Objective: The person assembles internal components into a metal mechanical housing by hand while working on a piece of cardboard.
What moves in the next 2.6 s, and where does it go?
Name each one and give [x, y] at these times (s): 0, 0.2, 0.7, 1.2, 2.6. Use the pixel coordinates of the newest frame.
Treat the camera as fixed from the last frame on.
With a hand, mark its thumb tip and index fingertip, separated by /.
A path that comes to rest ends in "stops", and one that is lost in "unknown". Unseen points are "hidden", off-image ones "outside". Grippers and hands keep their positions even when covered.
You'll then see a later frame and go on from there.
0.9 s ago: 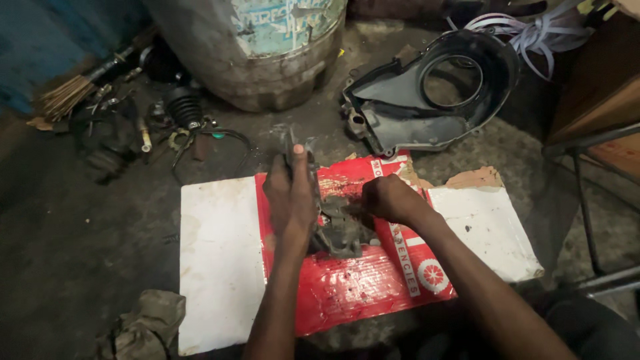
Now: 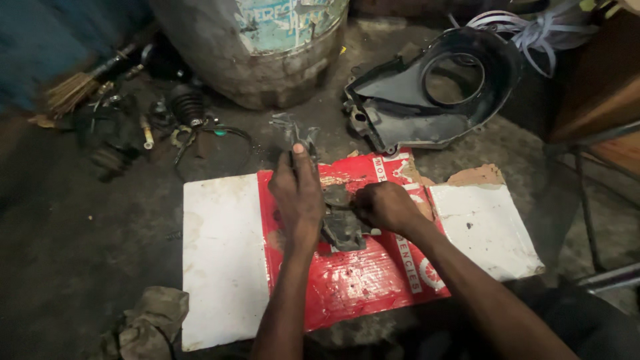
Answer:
right hand: [357, 210]/[362, 208] [352, 209]/[360, 204] [354, 208]/[349, 204] [360, 212]/[349, 204] [404, 191]/[414, 175]

